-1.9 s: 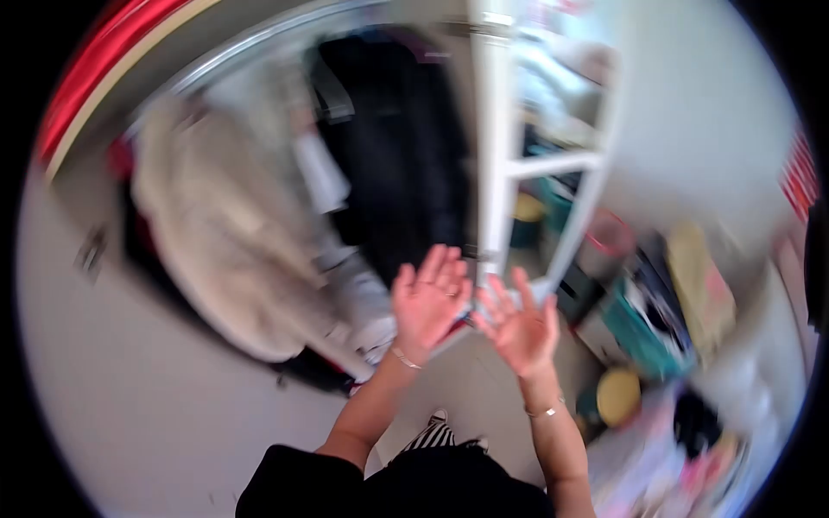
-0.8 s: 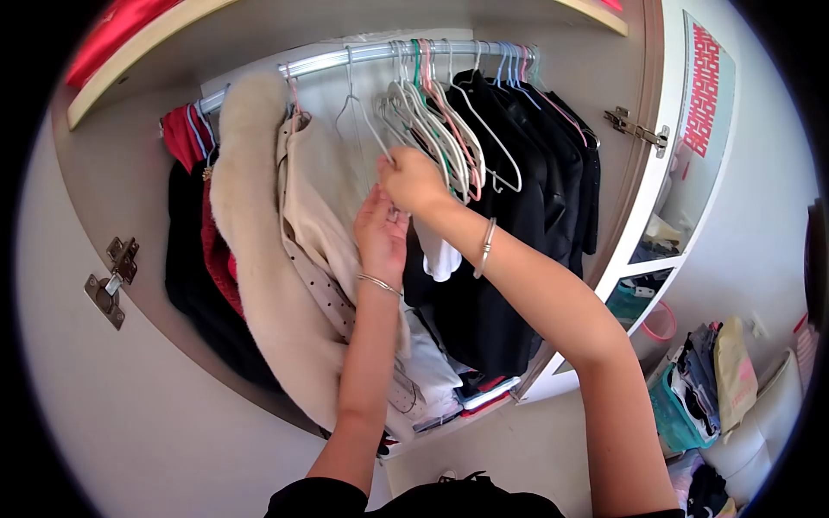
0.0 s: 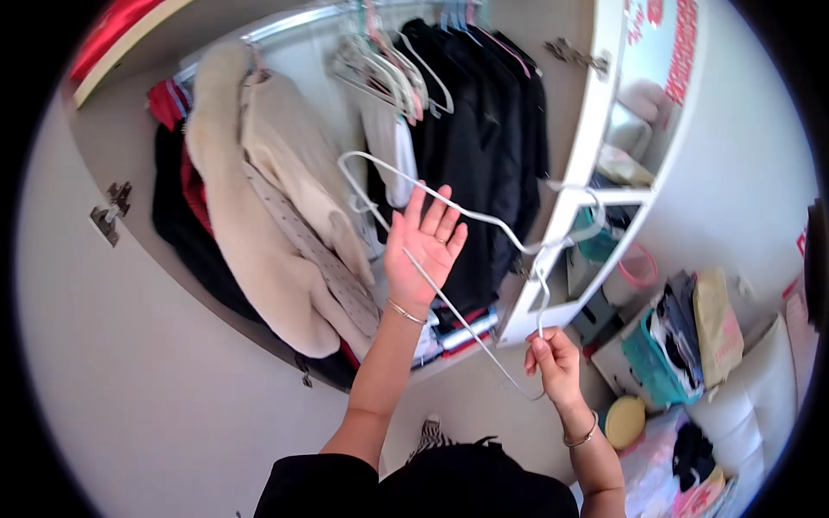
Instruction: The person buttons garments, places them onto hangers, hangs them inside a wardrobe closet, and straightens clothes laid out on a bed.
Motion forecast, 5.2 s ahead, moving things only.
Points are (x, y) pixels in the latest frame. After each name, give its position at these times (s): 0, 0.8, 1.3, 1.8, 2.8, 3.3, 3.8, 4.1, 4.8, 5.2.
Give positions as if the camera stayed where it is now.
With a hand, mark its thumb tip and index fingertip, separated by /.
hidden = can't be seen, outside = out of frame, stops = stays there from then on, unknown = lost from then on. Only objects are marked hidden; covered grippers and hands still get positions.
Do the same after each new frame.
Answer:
white clothes hanger: (473, 259) (615, 505) outside outside outside outside outside outside hidden hidden
left hand: (394, 213)/(421, 185) (653, 423)/(657, 454) outside outside outside outside outside outside unknown
right hand: (537, 340)/(530, 342) outside unknown

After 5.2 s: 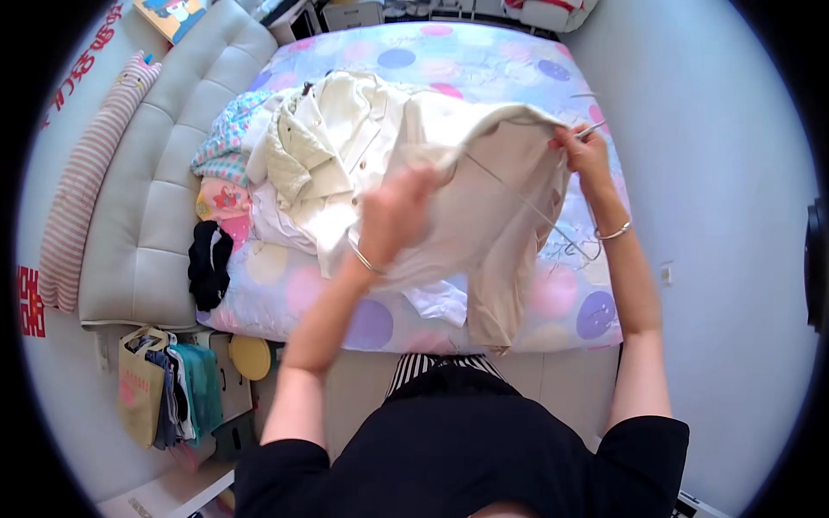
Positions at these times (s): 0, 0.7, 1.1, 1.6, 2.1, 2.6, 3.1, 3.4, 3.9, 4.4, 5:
white clothes hanger: (538, 175) (629, 176) (641, 227) (623, 216) (572, 250) (370, 328) (352, 194) (392, 162) (547, 77) (657, 44) hidden
beige satin blazer: (479, 201) (506, 303) (552, 348) (681, 375) (641, 453) (448, 392) (481, 460) (499, 441) outside (588, 404) (639, 373)
left hand: (430, 184)/(434, 178) (520, 191)/(550, 156) (614, 272)/(616, 255) (701, 298)/(736, 275) (715, 406)/(756, 366) (355, 434)/(368, 409) (284, 387)/(244, 335) (332, 441)/(285, 403) unknown
right hand: (559, 129)/(565, 140) (671, 166)/(684, 181) (698, 247)/(703, 259) (750, 276)/(739, 264) (570, 347)/(574, 321) (579, 276)/(574, 275) (610, 425)/(621, 436) (642, 445)/(649, 463) unknown

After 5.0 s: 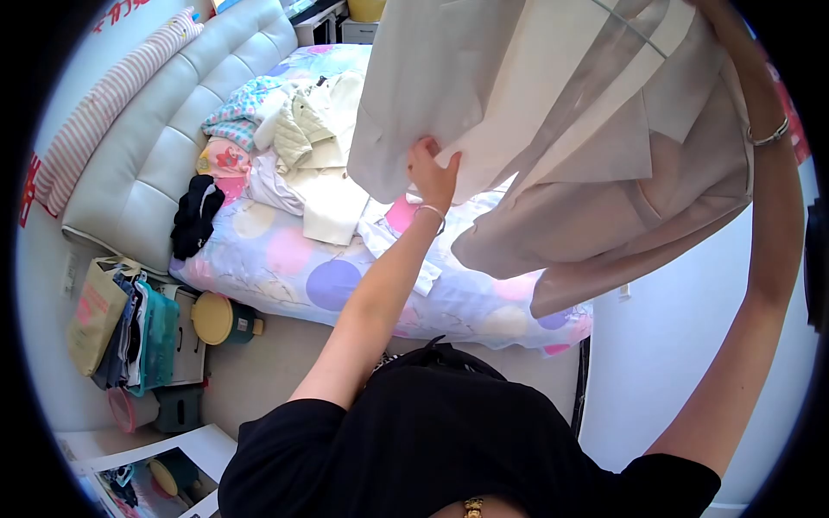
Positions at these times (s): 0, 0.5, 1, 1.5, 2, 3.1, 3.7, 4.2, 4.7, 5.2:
white clothes hanger: (635, 26) (654, 44) (721, 182) (591, 151) (501, 190) stops
beige satin blazer: (563, 142) (574, 161) (530, 166) (501, 190) (492, 241) (494, 234) (484, 244) (476, 249) (490, 239) (494, 235)
left hand: (456, 155)/(430, 139) (475, 191)/(469, 187) (444, 338)/(449, 332) (463, 299)/(455, 297) (473, 259)/(467, 260) (496, 266)/(494, 266) (496, 275)/(492, 275) (496, 272)/(494, 276) (489, 269)/(487, 268) (490, 265)/(489, 262)

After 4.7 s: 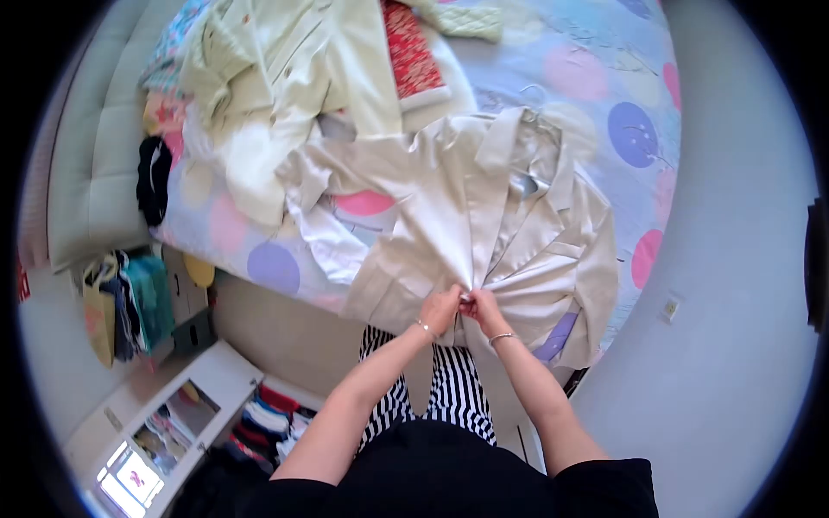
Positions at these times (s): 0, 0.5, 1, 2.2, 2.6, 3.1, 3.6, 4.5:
white clothes hanger: (535, 140) (535, 140) (535, 140) outside hidden hidden outside outside
beige satin blazer: (486, 240) (521, 220) (538, 217) outside outside outside outside outside
left hand: (460, 301)/(459, 297) (462, 297)/(463, 292) (472, 310)/(474, 297) (329, 503)/outside unknown
right hand: (469, 294)/(463, 295) (469, 295)/(461, 294) (535, 208)/(535, 209) outside unknown

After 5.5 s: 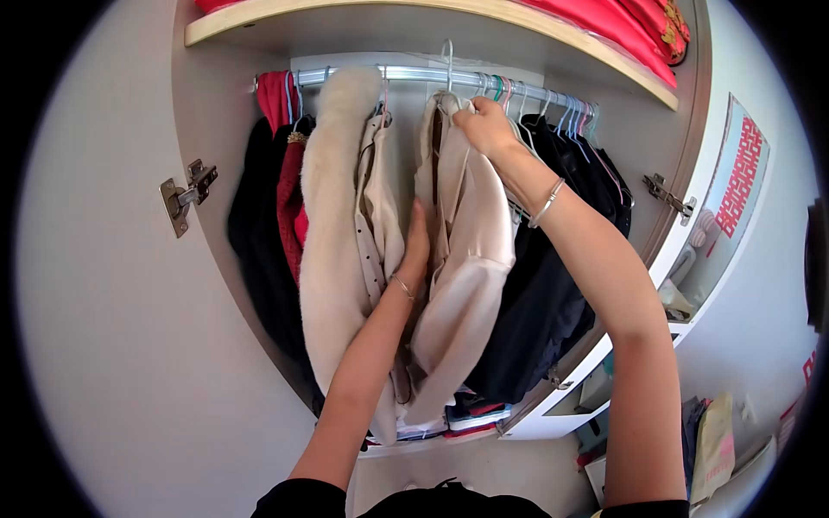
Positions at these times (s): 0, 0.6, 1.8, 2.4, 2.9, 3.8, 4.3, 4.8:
white clothes hanger: (448, 104) (427, 123) (429, 121) (429, 121) hidden hidden hidden hidden
beige satin blazer: (464, 253) (433, 264) (467, 236) (469, 234) (469, 234) (469, 234) hidden hidden
left hand: (417, 204)/(422, 200) (382, 209)/(389, 209) (398, 277)/(394, 271) (487, 333)/(482, 300) (479, 353)/(484, 344) (618, 509)/(630, 513) unknown
right hand: (457, 114)/(460, 108) (426, 128)/(429, 132) (443, 295)/(440, 272) (427, 354)/(421, 339) (483, 365)/(473, 362) outside unknown

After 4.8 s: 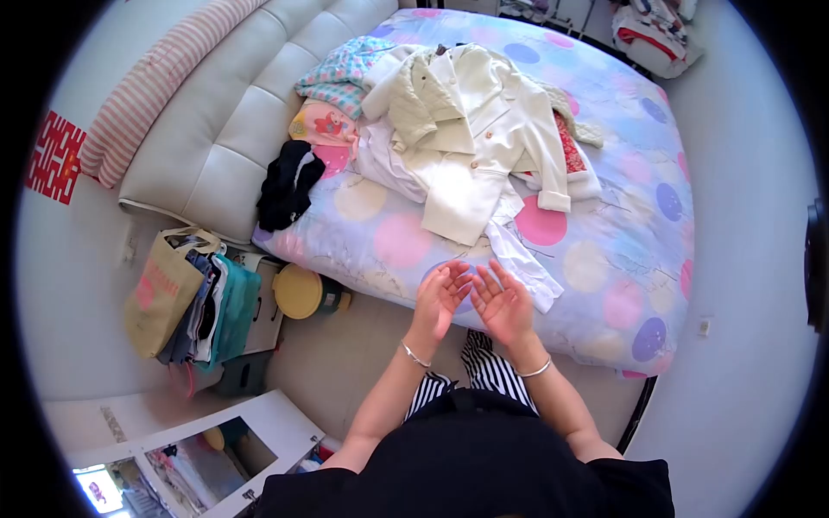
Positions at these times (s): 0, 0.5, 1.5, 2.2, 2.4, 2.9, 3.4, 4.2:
cream blazer with gold buttons: (486, 136) (486, 136) (502, 141) (558, 268) (550, 257) (536, 236) (536, 234) (643, 300)
left hand: (446, 272)/(457, 264) (440, 212)/(441, 210) (507, 222)/(497, 226) (581, 355)/(575, 349) (556, 334)/(553, 330) (474, 224)/(469, 223) (493, 195)/(502, 184) (552, 289)/(577, 274)
right hand: (512, 276)/(493, 261) (497, 211)/(492, 212) (546, 210)/(543, 207) (611, 336)/(606, 331) (590, 313)/(585, 310) (581, 246)/(582, 243) (582, 217)/(579, 210) (717, 294)/(716, 288)

